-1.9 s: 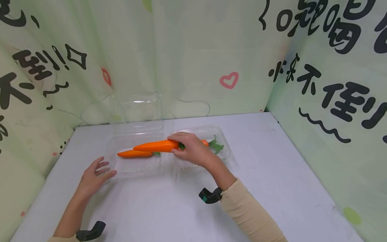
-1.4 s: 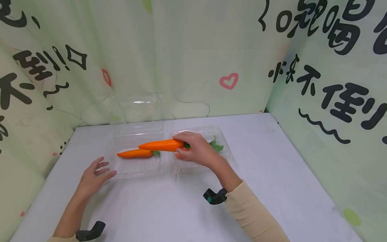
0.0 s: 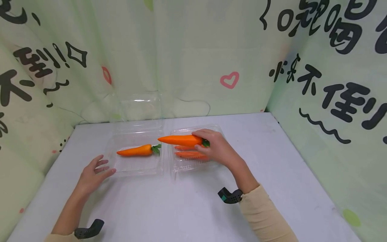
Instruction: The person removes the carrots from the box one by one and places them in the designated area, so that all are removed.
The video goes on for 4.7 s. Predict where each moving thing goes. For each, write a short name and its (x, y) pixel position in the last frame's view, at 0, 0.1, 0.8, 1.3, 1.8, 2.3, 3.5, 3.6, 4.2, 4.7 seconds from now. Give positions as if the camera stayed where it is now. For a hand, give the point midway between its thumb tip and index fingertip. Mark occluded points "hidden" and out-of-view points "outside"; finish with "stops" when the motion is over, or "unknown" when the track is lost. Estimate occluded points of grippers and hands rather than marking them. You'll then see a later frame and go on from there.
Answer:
orange carrot with green leaves: (185, 141) (187, 140) (194, 138) (202, 137) (207, 137) (211, 137) (219, 137) (220, 137) (222, 139) (225, 139)
right hand: (198, 141) (200, 141) (207, 139) (215, 138) (220, 138) (224, 138) (232, 138) (232, 138) (235, 140) (237, 139)

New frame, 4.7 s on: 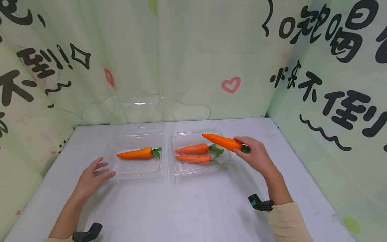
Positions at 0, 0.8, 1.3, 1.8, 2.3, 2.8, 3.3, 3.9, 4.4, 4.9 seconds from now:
orange carrot with green leaves: (226, 143) (233, 143) (237, 141) (241, 142) (240, 146) (243, 153) (240, 161) (243, 161) (246, 157) (244, 149)
right hand: (238, 144) (245, 144) (249, 143) (252, 145) (252, 149) (253, 154) (250, 160) (252, 160) (255, 156) (253, 150)

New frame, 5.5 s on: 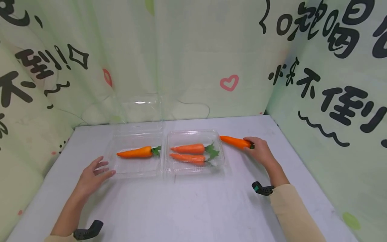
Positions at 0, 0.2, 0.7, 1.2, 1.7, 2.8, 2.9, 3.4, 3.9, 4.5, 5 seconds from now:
right hand: (248, 143) (247, 142) (247, 141) (244, 137) (235, 133) (211, 133) (209, 134) (201, 135) (194, 137) (188, 138) (183, 140)

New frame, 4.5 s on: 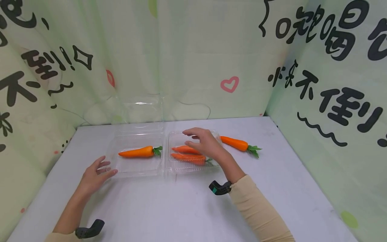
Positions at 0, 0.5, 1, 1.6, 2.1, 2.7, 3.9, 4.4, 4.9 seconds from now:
right hand: (189, 138) (185, 140) (180, 141) (174, 143) (171, 145) (167, 146) (158, 148) (155, 149) (152, 149)

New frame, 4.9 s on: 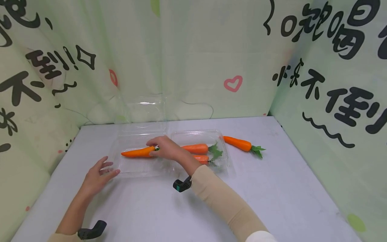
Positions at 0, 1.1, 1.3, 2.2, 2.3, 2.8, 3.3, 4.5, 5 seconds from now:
yellow-orange carrot with green leaves: (143, 153) (143, 153) (143, 152) (144, 152) (144, 152) (142, 148) (146, 146) (153, 139) (162, 137)
right hand: (154, 149) (151, 149) (152, 150) (152, 151) (153, 151) (153, 148) (157, 147) (166, 139) (174, 137)

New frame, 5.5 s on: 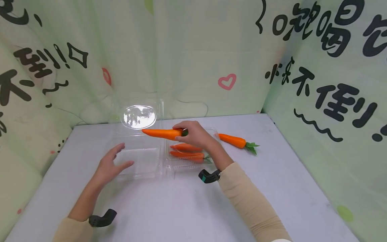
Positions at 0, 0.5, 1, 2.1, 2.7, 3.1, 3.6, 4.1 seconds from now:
yellow-orange carrot with green leaves: (167, 134) (174, 134) (180, 134) (195, 135) (201, 137) (205, 138) (213, 139) (224, 140)
left hand: (136, 151) (145, 149) (151, 150) (168, 149) (172, 151) unknown
right hand: (180, 134) (186, 134) (192, 134) (207, 135) (213, 137) (216, 137) (224, 139) (236, 142)

